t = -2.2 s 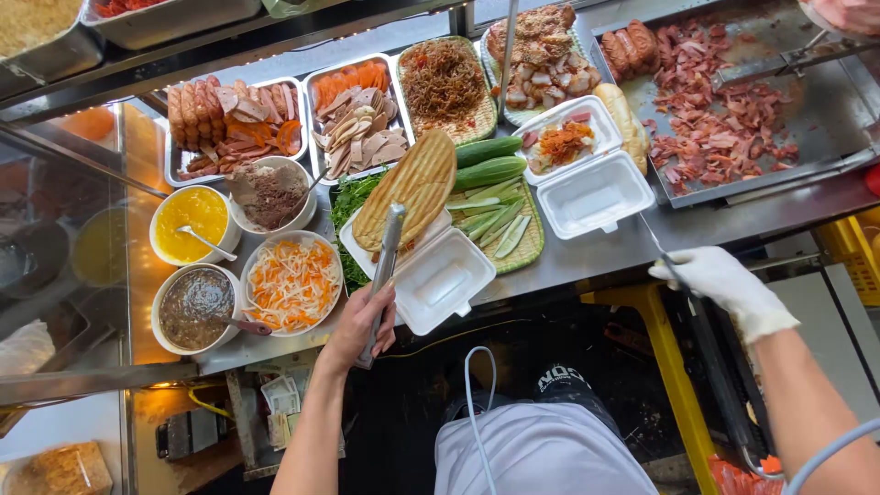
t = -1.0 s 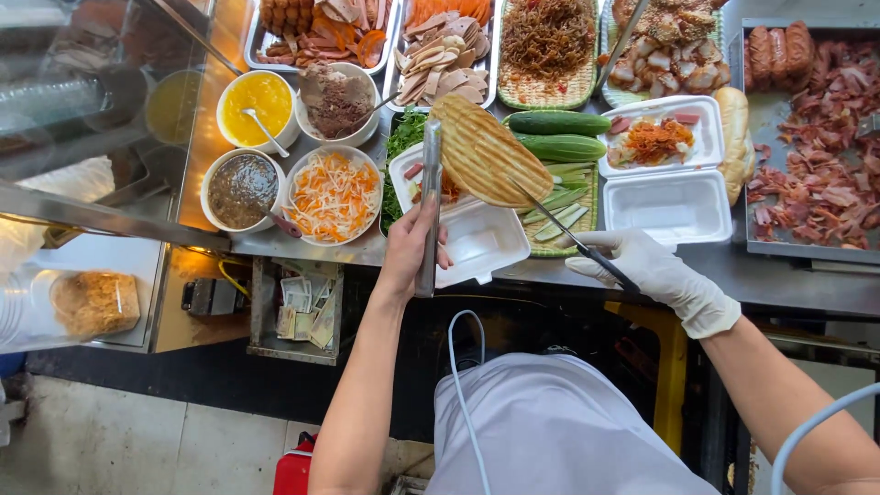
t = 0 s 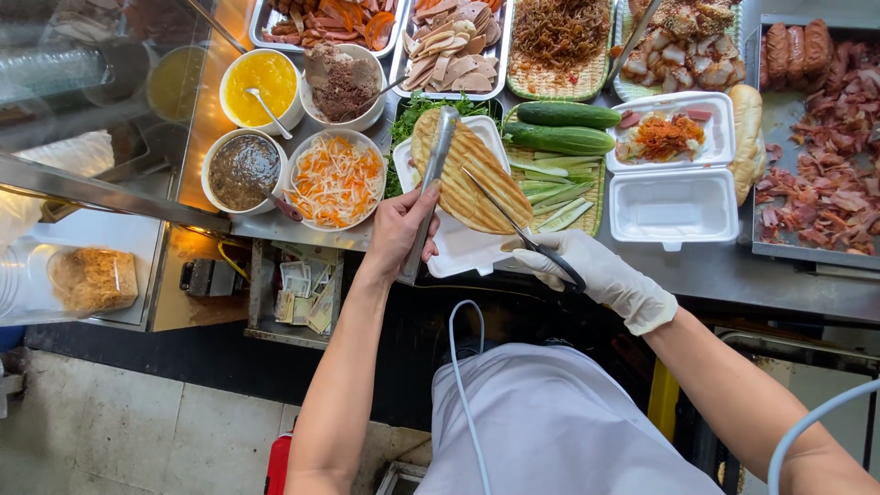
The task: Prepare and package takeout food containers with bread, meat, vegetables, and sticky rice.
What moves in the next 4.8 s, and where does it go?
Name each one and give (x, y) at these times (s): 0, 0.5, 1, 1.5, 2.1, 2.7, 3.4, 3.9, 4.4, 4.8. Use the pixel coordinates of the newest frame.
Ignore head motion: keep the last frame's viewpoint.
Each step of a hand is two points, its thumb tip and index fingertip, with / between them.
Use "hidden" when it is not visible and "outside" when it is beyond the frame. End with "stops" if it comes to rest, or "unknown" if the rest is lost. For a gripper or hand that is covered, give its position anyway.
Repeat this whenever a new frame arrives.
metal tongs: (429, 193) (434, 194) (429, 200) (271, 320) (109, 491) (85, 459) (56, 420) (312, 303) (386, 269) (393, 253)
flat toasted bread: (470, 172) (481, 176) (486, 188) (292, 265) (95, 449) (85, 411) (73, 363) (335, 248) (422, 218) (431, 208)
black-handled scissors: (525, 238) (529, 225) (537, 234) (478, 254) (36, 306) (53, 157) hidden hidden hidden hidden
white foam takeout box with sticky rice: (672, 168) (672, 168) (672, 168) (672, 168) hidden hidden hidden (625, 149) (626, 193) (622, 215)
left hand: (435, 188)/(445, 205) (436, 193)/(441, 215) (419, 188)/(429, 217) (249, 320)/(283, 322) outside/(108, 472) unknown
right hand: (515, 255)/(503, 253) (513, 236)/(540, 266) (524, 246)/(555, 272) (465, 280)/(476, 269) (20, 329)/(37, 290) (67, 189)/(79, 186) (137, 330)/(146, 318) (639, 173)/(644, 160) (689, 230)/(694, 231) (691, 244)/(696, 245)

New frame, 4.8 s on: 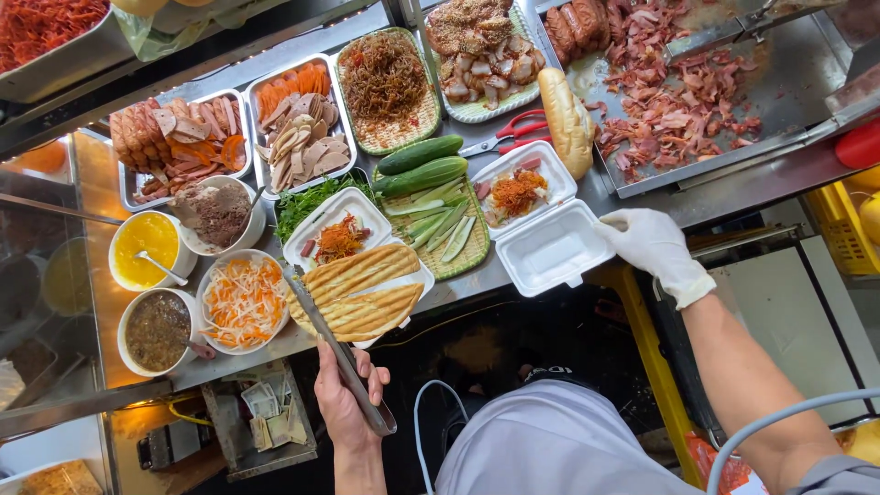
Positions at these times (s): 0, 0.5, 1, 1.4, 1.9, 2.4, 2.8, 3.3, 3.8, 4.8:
metal tongs: (337, 351) (325, 373) (325, 370) (328, 372) (305, 361) (326, 356) (337, 354) (337, 348) (342, 346) (349, 341)
flat toasted bread: (356, 293) (340, 315) (340, 312) (344, 316) (312, 307) (326, 309) (340, 310) (336, 306) stops
red-handled scissors: (506, 136) (506, 136) (484, 142) (488, 135) (526, 137) (397, 322) (400, 317) (404, 328) (404, 335) (398, 332)
left hand: (318, 349)/(350, 354) (304, 376)/(339, 380) (304, 372)/(340, 373) (306, 374)/(344, 379) (289, 364)/(319, 363) (310, 354)/(339, 359) (324, 349)/(351, 356) (322, 343)/(351, 351) (325, 342)/(352, 348) (334, 334)/(362, 343)
right hand: (599, 222)/(605, 220) (542, 141)/(515, 124) (512, 144)/(488, 132) (525, 136)/(486, 124) (489, 210)/(494, 202) (411, 329)/(405, 341) (407, 323)/(410, 340) (413, 335)/(414, 353) (413, 337)/(410, 359) (406, 342)/(404, 360)

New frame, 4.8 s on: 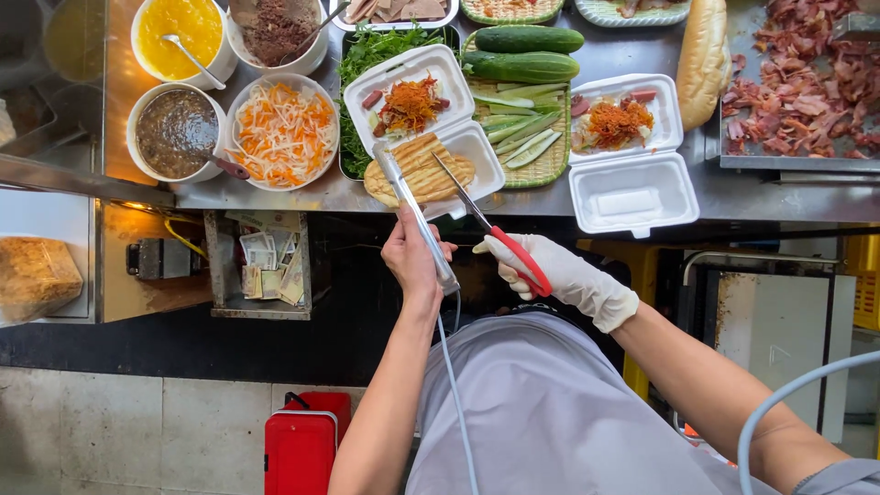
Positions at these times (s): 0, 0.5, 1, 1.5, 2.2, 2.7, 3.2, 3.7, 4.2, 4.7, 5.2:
metal tongs: (418, 220) (415, 218) (421, 226) (438, 211) (441, 233) (407, 234) (405, 229) (435, 221) (436, 239) (440, 249) (442, 228)
flat toasted bread: (418, 173) (414, 177) (422, 180) (431, 172) (454, 174) (449, 181) (445, 181) (438, 167) (443, 175) (453, 177) (447, 171)
red-handled scissors: (492, 230) (483, 237) (466, 219) (486, 234) (496, 213) (521, 223) (514, 219) (494, 241) (491, 230) (485, 216) (480, 233)
left hand: (404, 207)/(430, 227) (397, 208)/(427, 222) (411, 215)/(436, 231) (424, 200)/(450, 220) (430, 218)/(453, 233) (399, 218)/(421, 231) (398, 217)/(419, 230) (418, 212)/(445, 213) (422, 225)/(448, 223) (427, 231)/(454, 235) (424, 216)/(451, 213)
right hand: (494, 243)/(477, 260) (486, 249)/(470, 266) (466, 225)/(458, 250) (490, 245)/(471, 261) (500, 221)/(479, 244) (531, 240)/(516, 250) (520, 237)/(507, 249) (498, 253)/(481, 265) (496, 235)/(491, 261) (491, 222)/(479, 252) (482, 240)/(474, 270)

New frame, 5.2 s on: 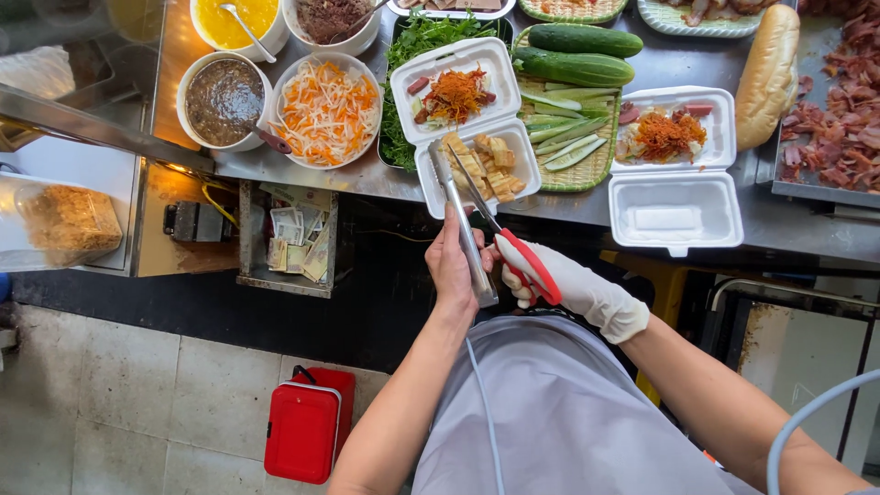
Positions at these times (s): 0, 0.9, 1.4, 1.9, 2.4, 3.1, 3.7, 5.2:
metal tongs: (463, 224) (430, 228) (463, 211) (706, 202) (831, 184) (815, 38) outside outside
flat toasted bread: (473, 166) (493, 182) stops
red-handled scissors: (502, 232) (516, 227) (568, 231) (867, 163) (873, 173) stops
white foam takeout box with sticky rice: (674, 170) (674, 170) (674, 170) (674, 170) (674, 170) (701, 169) (710, 167) (728, 139)
steel sandwich press lid: (804, 371) (804, 371) (804, 371) (804, 371) (804, 371) (804, 371) (804, 371) outside
left hand: (447, 210)/(473, 210) (423, 211)/(445, 236) (456, 205)/(480, 211) (714, 190)/(711, 198) (841, 192)/(817, 182) (641, 198)/(617, 181) (665, 203)/(639, 179) (724, 391)/(779, 396)
right hand: (503, 239)/(492, 269) (502, 249)/(496, 259) (561, 251)/(578, 230) outside (819, 238)/(790, 218) (791, 77)/(832, 66) outside outside/(832, 493)

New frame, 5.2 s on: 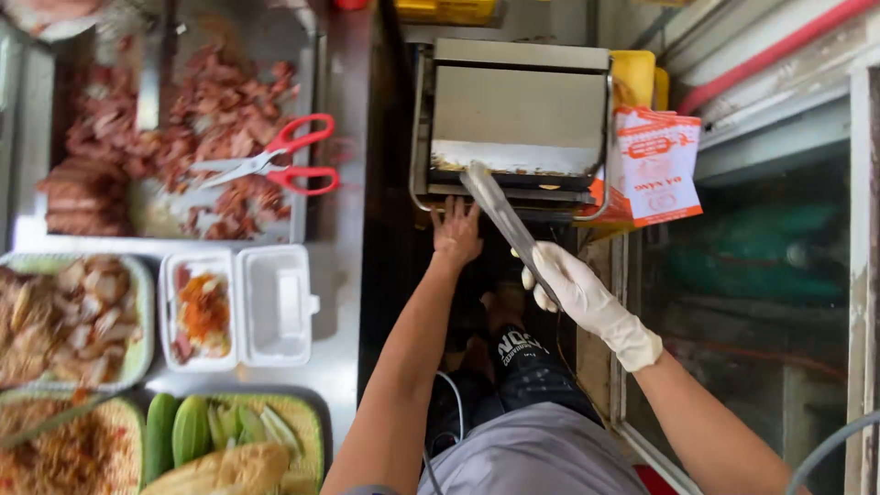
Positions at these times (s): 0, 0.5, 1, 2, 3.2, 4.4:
metal tongs: (513, 231) (611, 123) (592, 104) (698, 268) (172, 480) (202, 429)
red-handled scissors: (272, 162) (272, 162) (272, 162) (272, 162) (235, 194) (333, 152)
steel sandwich press lid: (518, 113) outside outside outside (218, 230) (218, 230)
flat toasted bread: hidden (581, 29) (581, 29) (621, 208) outside (136, 315)
left hand: (478, 241)/(476, 198) (506, 3)/outside outside (488, 154)/(485, 142) outside/(200, 470) (216, 447)/(239, 425)
right hand: (539, 258)/(518, 261) (622, 133)/(607, 136) (603, 113)/(591, 118) (709, 264)/(689, 262) (242, 236)/(192, 202) (330, 167)/(308, 188)

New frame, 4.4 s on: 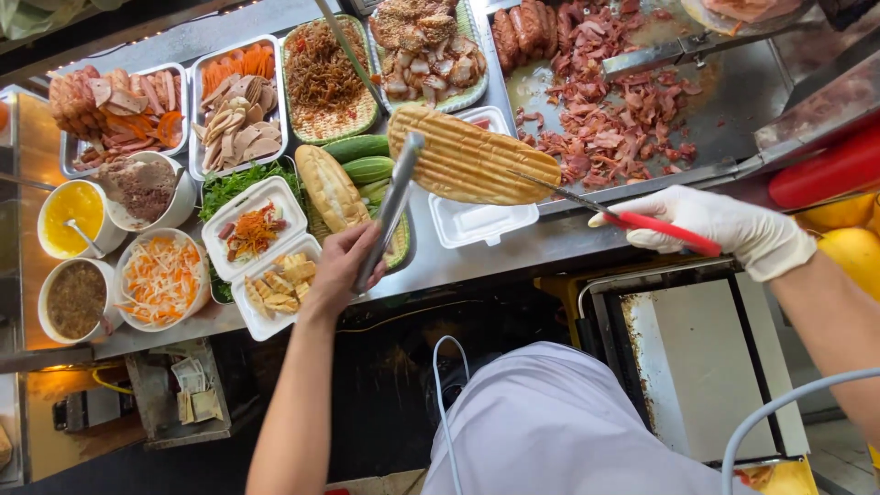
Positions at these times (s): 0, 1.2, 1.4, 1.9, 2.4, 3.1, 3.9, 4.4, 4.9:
metal tongs: (389, 213) (415, 189) (414, 200) (385, 198) (422, 247) (430, 251) (438, 245) (430, 243) (448, 250)
red-handled scissors: (613, 219) (531, 226) (527, 228) (559, 235) (538, 251) (535, 262) (531, 262) (530, 262) (517, 252)
flat toasted bread: (474, 157) (471, 187) (470, 196) (434, 177) (457, 206) (454, 214) (459, 209) (448, 210) (464, 213)
left hand: (381, 228)/(393, 236) (405, 198)/(419, 212) (405, 203)/(418, 218) (378, 204)/(391, 221) (417, 254)/(433, 257) (425, 254)/(437, 255) (432, 247)/(447, 253) (425, 246)/(440, 252) (445, 252)/(456, 260)
right hand: (626, 254)/(596, 234) (529, 239)/(545, 254) (528, 243)/(536, 257) (561, 258)/(538, 258) (535, 263)/(518, 269) (534, 266)/(517, 283) (527, 264)/(517, 284) (534, 263)/(518, 286) (518, 251)/(504, 277)

